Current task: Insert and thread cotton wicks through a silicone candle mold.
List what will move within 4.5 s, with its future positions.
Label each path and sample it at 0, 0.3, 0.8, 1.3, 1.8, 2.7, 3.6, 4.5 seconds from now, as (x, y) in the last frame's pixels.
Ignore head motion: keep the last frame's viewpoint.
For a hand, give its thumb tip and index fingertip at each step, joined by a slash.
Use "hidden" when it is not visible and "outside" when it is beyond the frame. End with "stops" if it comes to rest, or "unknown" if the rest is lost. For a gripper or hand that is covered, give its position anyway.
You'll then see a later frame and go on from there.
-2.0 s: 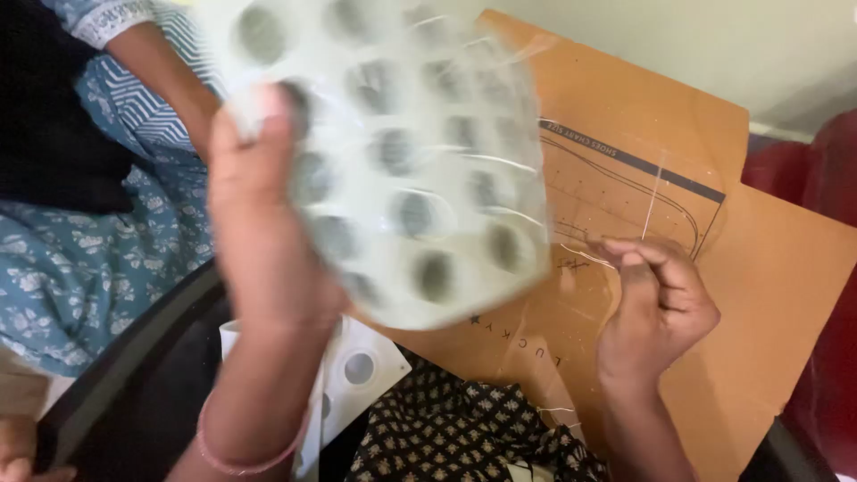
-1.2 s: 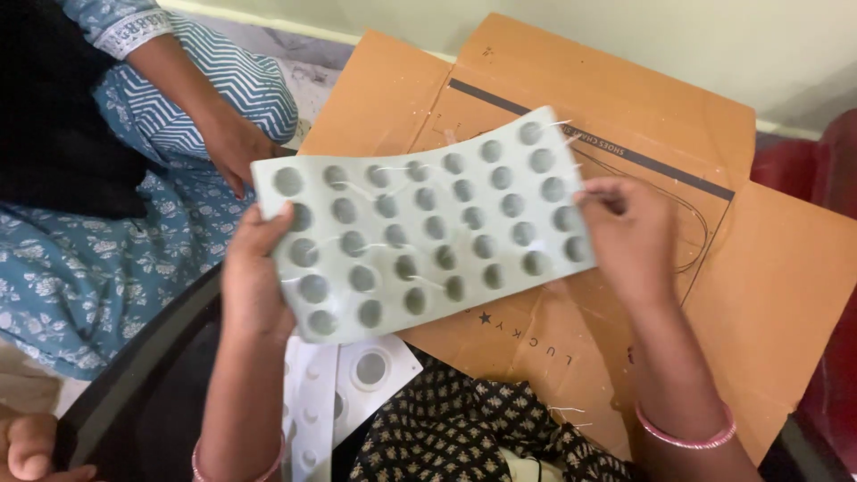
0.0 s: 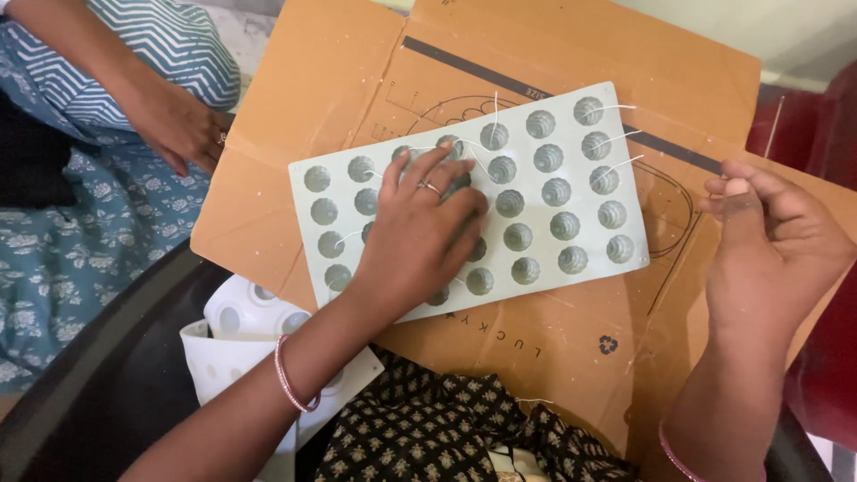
pale green silicone candle mold: (471, 204) (474, 199) (453, 205) (453, 176) (459, 206) (470, 203) stops
long metal needle: (774, 129) (778, 132) (681, 160) (606, 181) (587, 201) (547, 240) hidden hidden
white cotton wick: hidden hidden hidden (568, 238) (754, 205) (550, 242) hidden (535, 247)
left hand: (483, 228)/(478, 211) (471, 217)/(472, 202) (555, 276)/(560, 252) (462, 140)/(466, 146) (572, 292)/(544, 283) (495, 230)/(504, 231) (477, 235)/(492, 228) (523, 278)/(519, 219)
right hand: (740, 180)/(733, 165) (758, 185)/(749, 172) (761, 231)/(739, 200) (591, 249)/(597, 234) (752, 238)/(769, 230) (570, 279)/(576, 275) (600, 259)/(606, 254) (545, 259)/(537, 250)

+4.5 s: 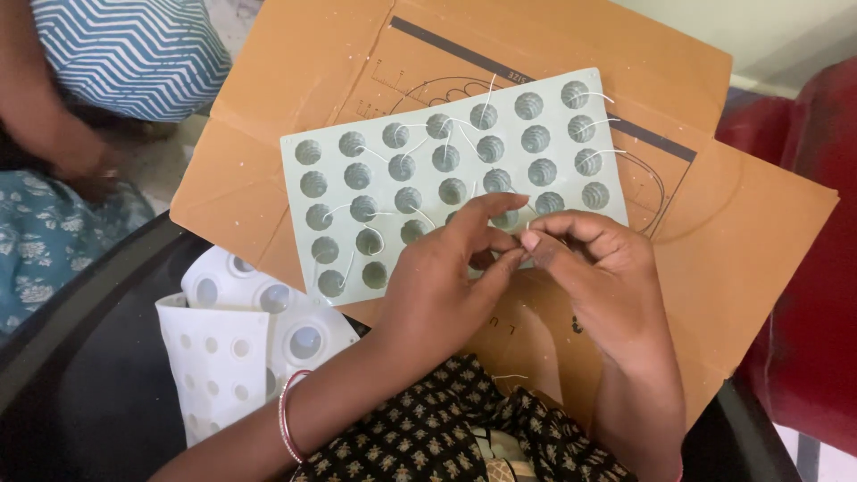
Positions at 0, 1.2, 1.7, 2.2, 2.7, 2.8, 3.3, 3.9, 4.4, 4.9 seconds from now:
long metal needle: hidden (439, 222) (443, 219) (532, 225) (538, 232) (543, 232) (537, 230) (538, 231) hidden hidden
white cotton wick: (528, 229) (524, 239) (541, 225) (555, 223) (566, 229) (571, 236) (568, 239) (567, 240) (555, 229) (553, 226)
left hand: (517, 257)/(514, 199) (514, 240)/(520, 233) (486, 217)/(527, 216) (554, 252)/(575, 246) (562, 267)/(565, 246) (568, 271)/(565, 246) (568, 277)/(566, 242) (564, 274)/(563, 250) (574, 281)/(572, 243) (550, 282)/(562, 217)
right hand: (538, 241)/(530, 232) (535, 255)/(527, 245) (549, 239)/(548, 229) (562, 235)/(565, 222) (561, 231)/(570, 221) (561, 234)/(573, 227) (550, 231)/(568, 225) (549, 233)/(565, 228) (549, 235)/(562, 224) (557, 238)/(560, 231)

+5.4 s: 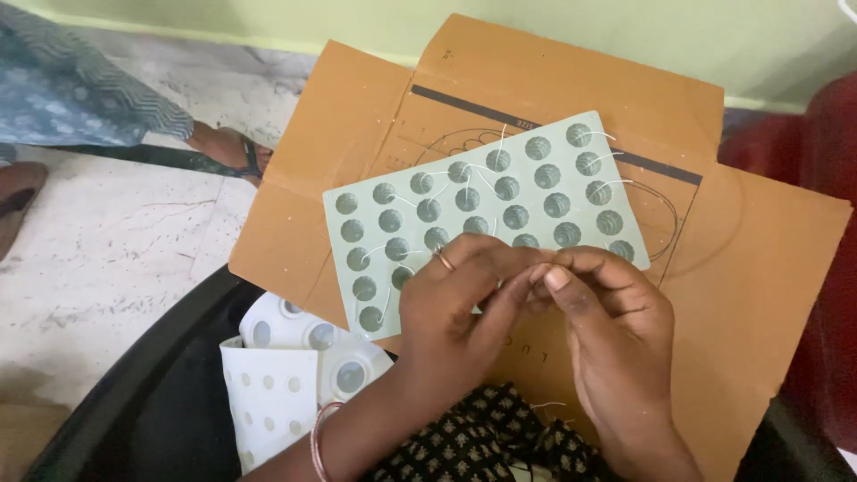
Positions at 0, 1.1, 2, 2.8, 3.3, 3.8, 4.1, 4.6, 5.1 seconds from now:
pale green silicone candle mold: (482, 225) (482, 225) (482, 225) (482, 268) (534, 217) (486, 278) stops
long metal needle: hidden (522, 276) (625, 238) (586, 242) (784, 241) (526, 258) (512, 262) (509, 265) (497, 270)
white cotton wick: hidden (535, 259) (691, 212) (654, 227) (836, 267) (562, 234) (542, 245) (538, 251) (514, 265)
left hand: (533, 275)/(533, 264) (518, 258)/(524, 253) (506, 297)/(499, 249) (466, 278)/(470, 243) (511, 264)/(514, 252) (468, 344)/(482, 299) stops
right hand: (559, 277)/(549, 264) (544, 279)/(533, 270) (672, 219)/(686, 222) (643, 228)/(638, 225) outside/(807, 267) (556, 240)/(564, 233) (537, 252)/(545, 242) (535, 256)/(540, 247) (512, 266)/(518, 252)

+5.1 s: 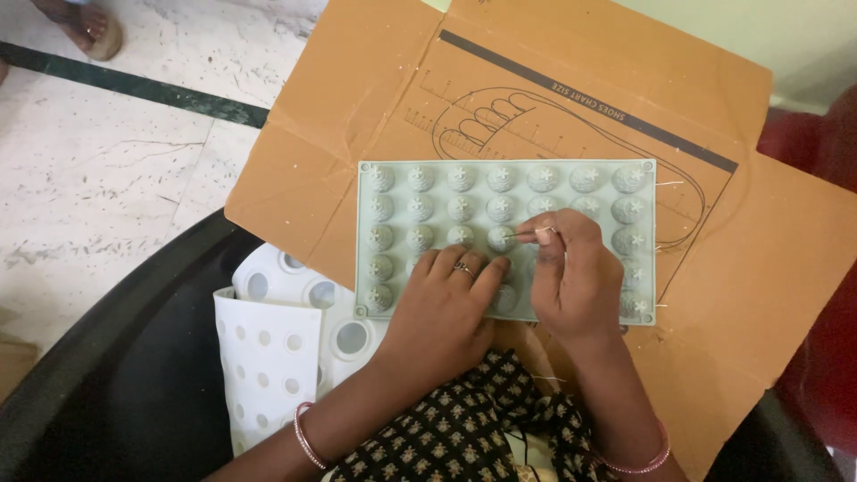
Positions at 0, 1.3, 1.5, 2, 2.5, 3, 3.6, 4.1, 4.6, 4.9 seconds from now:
pale green silicone candle mold: (506, 241) (506, 241) (507, 243) (483, 149) (496, 160) (494, 169) (490, 179) (489, 176) (490, 178) (494, 181)
long metal needle: (525, 234) (505, 233) (511, 221) hidden hidden hidden (516, 193) (523, 192) (535, 204) (542, 219)
white cotton wick: (548, 229) (507, 228) (537, 200) stops
left hand: (486, 314)/(500, 260) (488, 306)/(498, 257) (493, 298)/(499, 244) (452, 156)/(459, 164) (456, 160)/(462, 170) (443, 156)/(450, 180) (440, 166)/(449, 176) (436, 165)/(452, 174) (435, 165)/(447, 176) (439, 170)/(457, 177)
right hand: (544, 230)/(551, 216) (515, 229)/(517, 211) (560, 213)/(596, 167) (532, 205)/(532, 189) (507, 197)/(512, 188) (520, 208)/(531, 206) (527, 207)/(537, 193) (551, 204)/(552, 200) (573, 225)/(578, 221) (581, 247)/(587, 240)

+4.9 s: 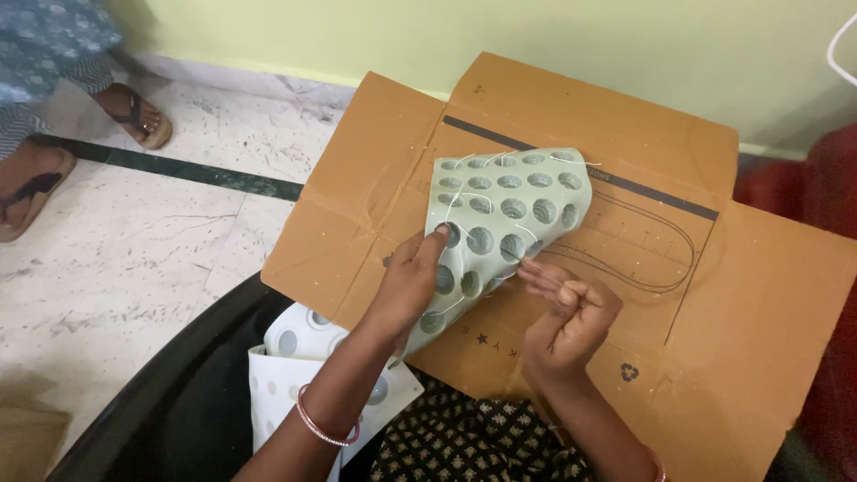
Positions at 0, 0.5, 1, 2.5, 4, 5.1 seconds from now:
pale green silicone candle mold: (489, 238) (486, 239) (514, 290) (460, 262) (465, 267) (493, 283)
long metal needle: (533, 269) (594, 257) hidden hidden hidden hidden
white cotton wick: (514, 253) (514, 253) hidden (488, 270) (504, 276) hidden
left hand: (440, 231)/(458, 236) (440, 233)/(455, 239) (549, 368)/(551, 320) (415, 245)/(432, 238) (433, 264)/(442, 242) (558, 359)/(562, 306)
right hand: (566, 292)/(574, 286) (646, 273)/(653, 266) (584, 250)/(574, 241) (503, 286)/(502, 257) (517, 283)/(519, 270) (541, 294)/(541, 279)

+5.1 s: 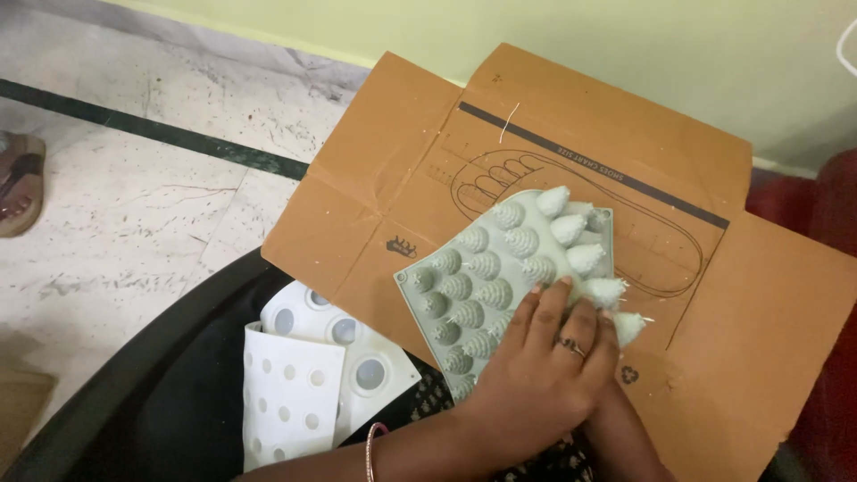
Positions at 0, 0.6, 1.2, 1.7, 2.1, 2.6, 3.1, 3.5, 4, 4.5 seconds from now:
pale green silicone candle mold: (516, 281) (550, 272) (552, 282) (556, 281) (682, 290) (510, 231) (568, 277) (516, 240) stops
long metal needle: hidden hidden hidden hidden hidden (791, 174) (689, 152) hidden hidden hidden
white cotton wick: (509, 123) (509, 123) (509, 123) (509, 123) (509, 123) (509, 123) (509, 123) (508, 106) (507, 93) (506, 84)
left hand: (590, 369)/(600, 315) (610, 351)/(619, 305) (612, 367)/(620, 319) (615, 368)/(630, 312) (681, 274)/(704, 228) (469, 198)/(447, 200) (548, 319)/(549, 285) (503, 105)/(487, 96) (509, 95)/(487, 87) (495, 75)/(484, 76)
right hand: (558, 294)/(558, 279) (586, 334)/(585, 309) (593, 361)/(604, 322) (591, 385)/(601, 347) (731, 254)/(733, 233) (746, 175)/(732, 176) (658, 176)/(654, 140) (549, 310)/(566, 315) (543, 320)/(556, 318) (538, 316)/(554, 314)

